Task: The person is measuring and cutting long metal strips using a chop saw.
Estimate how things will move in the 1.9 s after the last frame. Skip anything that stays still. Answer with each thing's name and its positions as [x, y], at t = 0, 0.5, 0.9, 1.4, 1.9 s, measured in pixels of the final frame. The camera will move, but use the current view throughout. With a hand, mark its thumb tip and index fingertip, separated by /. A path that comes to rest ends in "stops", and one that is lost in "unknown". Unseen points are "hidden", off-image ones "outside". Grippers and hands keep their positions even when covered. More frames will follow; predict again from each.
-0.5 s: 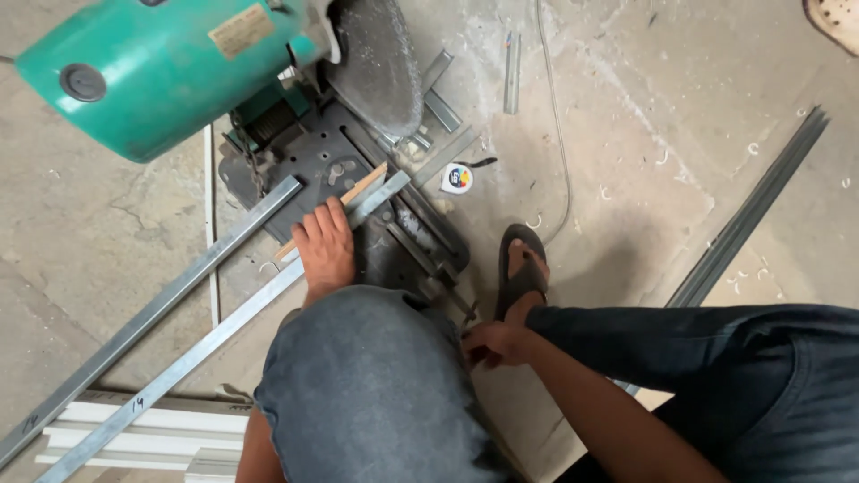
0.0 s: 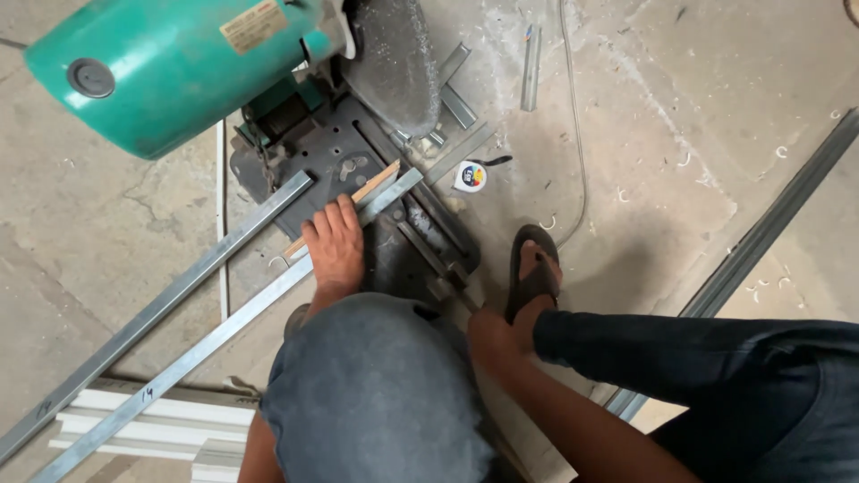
left hand: [348, 225]/[341, 196] [347, 224]/[338, 197] [344, 226]/[333, 197] [290, 271]/[276, 218] [143, 193]/[114, 166]
right hand: [479, 338]/[479, 333] [480, 318]/[476, 311] [481, 271]/[494, 297] [517, 10]/outside unknown

